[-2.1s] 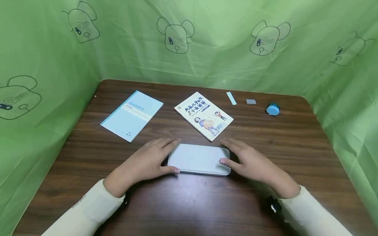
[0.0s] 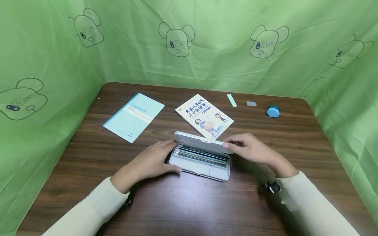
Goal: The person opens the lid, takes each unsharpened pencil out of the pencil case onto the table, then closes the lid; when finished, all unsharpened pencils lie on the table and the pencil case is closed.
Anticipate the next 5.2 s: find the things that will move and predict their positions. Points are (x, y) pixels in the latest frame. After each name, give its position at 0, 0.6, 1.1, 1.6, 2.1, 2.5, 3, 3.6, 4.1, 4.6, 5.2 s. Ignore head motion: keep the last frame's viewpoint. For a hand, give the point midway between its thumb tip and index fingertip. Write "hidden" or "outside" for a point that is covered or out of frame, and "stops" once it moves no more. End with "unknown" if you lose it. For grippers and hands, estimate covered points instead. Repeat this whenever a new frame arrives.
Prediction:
dark blue pencil: (202, 155) (202, 155) (202, 155) (202, 155) (202, 155) (202, 155) (202, 156) (202, 155) (215, 152) (266, 140) (265, 146)
left hand: (177, 156) (177, 156) (177, 162) stops
right hand: (224, 148) (224, 132) (220, 126) (220, 125) (223, 128) (214, 156) (215, 160) (216, 162) (230, 157) (277, 152) (275, 157)

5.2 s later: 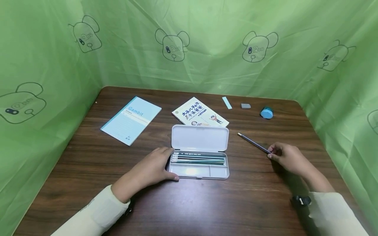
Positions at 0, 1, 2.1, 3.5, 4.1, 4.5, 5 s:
green striped pencil: (200, 163) (200, 163) (198, 163) (267, 148) stops
right hand: (269, 156) (239, 150) (204, 166) (271, 152) (268, 150) (267, 149) (233, 149)

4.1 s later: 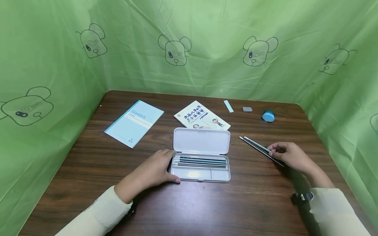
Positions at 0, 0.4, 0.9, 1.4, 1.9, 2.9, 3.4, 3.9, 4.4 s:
dark green pencil: (202, 164) (202, 164) (202, 164) (202, 164) (201, 165) (201, 166) (202, 166) (215, 163) (259, 148)
right hand: (269, 153) (269, 152) (234, 152) (212, 165) (211, 170) (212, 171) (215, 172) (231, 170) (270, 157)

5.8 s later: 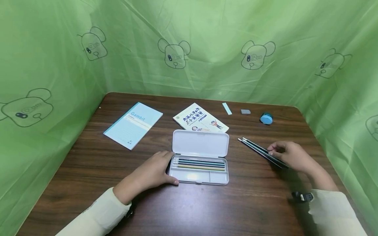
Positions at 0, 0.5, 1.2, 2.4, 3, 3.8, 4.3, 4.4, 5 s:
light teal pencil: (201, 164) (201, 164) (199, 166) (201, 165) (222, 157) (269, 148) (267, 150) stops
right hand: (269, 153) (217, 162) (210, 170) (212, 170) (235, 165) (278, 158) (276, 155) stops

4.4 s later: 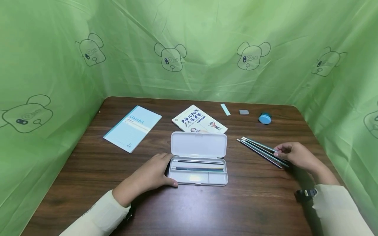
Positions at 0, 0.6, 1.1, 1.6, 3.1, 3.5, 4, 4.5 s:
dark gray-blue pencil: (198, 169) (198, 169) (198, 169) (198, 169) (200, 169) (233, 159) (269, 148) (267, 148)
right hand: (275, 154) (274, 153) (224, 159) (203, 171) (208, 174) (241, 166) (274, 154) (272, 152)

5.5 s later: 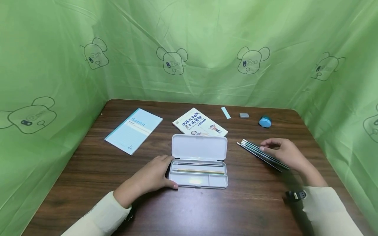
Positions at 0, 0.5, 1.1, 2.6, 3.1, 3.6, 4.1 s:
yellow pencil: (199, 172) (199, 172) (199, 172) (243, 159) (267, 150) stops
right hand: (260, 148) (218, 168) (211, 175) (256, 167) (281, 160) (278, 157) (277, 154)

